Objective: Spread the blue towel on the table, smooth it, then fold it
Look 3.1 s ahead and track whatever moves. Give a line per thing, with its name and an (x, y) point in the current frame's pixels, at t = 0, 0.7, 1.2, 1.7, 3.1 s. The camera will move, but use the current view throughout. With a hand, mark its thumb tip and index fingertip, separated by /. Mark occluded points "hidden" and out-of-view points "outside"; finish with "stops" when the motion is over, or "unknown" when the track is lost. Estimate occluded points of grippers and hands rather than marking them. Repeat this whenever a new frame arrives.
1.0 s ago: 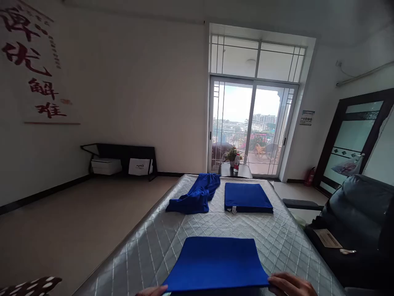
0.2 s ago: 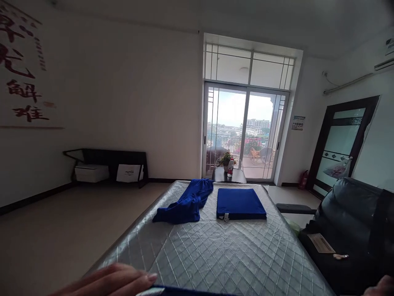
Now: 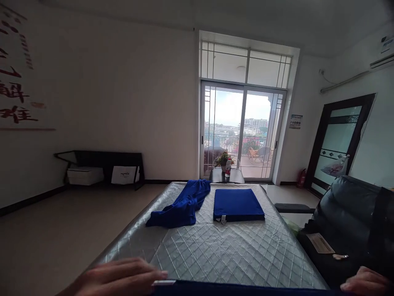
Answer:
blue towel: hidden (237, 175) (237, 198) (238, 200) (236, 202)

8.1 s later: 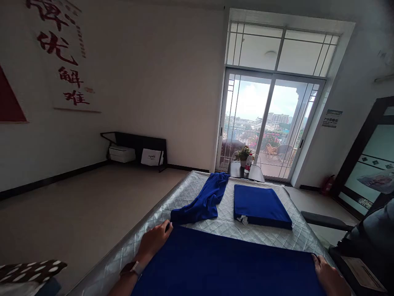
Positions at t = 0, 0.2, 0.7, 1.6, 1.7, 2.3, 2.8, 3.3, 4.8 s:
blue towel: (233, 266) (232, 268) (232, 272) (235, 278) (236, 280) (236, 280) (232, 276) stops
left hand: (171, 225)/(171, 229) (171, 227)/(170, 229) (171, 228)/(170, 230) (182, 241)/(184, 228) (182, 241)/(184, 228) (182, 239)/(185, 226) (245, 263)/(245, 247) (226, 257)/(226, 241) (224, 260)/(220, 242)

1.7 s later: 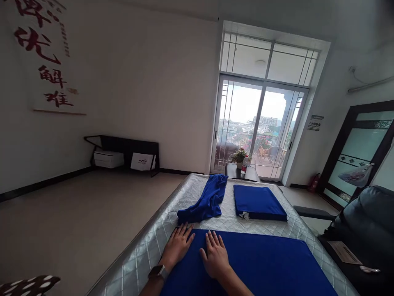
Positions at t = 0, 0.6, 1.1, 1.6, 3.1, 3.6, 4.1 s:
left hand: (193, 236)/(193, 225) (193, 235)/(194, 223) (251, 249)/(249, 237) (234, 246)/(232, 233) (233, 248)/(227, 235) unknown
right hand: (204, 247)/(206, 234) (252, 247)/(254, 234) (247, 250)/(244, 236) (248, 248)/(246, 235) (257, 250)/(255, 237) (296, 252)/(293, 241) (299, 252)/(299, 242)

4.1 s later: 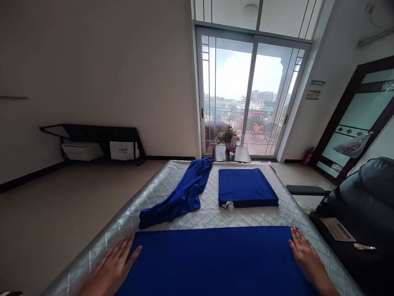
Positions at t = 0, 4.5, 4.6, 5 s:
right hand: (291, 245)/(291, 231) outside/(313, 290) outside/(291, 276) (226, 261)/(225, 241)

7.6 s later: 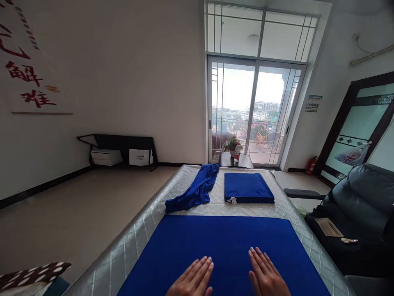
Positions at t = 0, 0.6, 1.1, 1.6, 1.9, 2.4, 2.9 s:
right hand: (249, 276)/(244, 253) (228, 230)/(228, 217) (228, 230)/(227, 217) (254, 231)/(254, 220) (280, 229)/(281, 220) (280, 229)/(282, 219) (272, 231)/(273, 220)

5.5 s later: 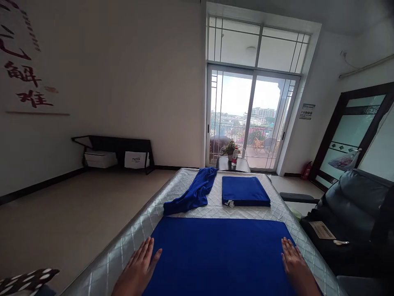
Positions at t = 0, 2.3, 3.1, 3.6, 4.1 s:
left hand: (159, 250)/(158, 238) (186, 267)/(186, 244) (228, 251)/(227, 232) (224, 248)/(219, 233) unknown
right hand: (282, 254)/(279, 241) (271, 264)/(270, 248) (223, 246)/(224, 232) (230, 246)/(233, 233) (286, 252)/(284, 241)

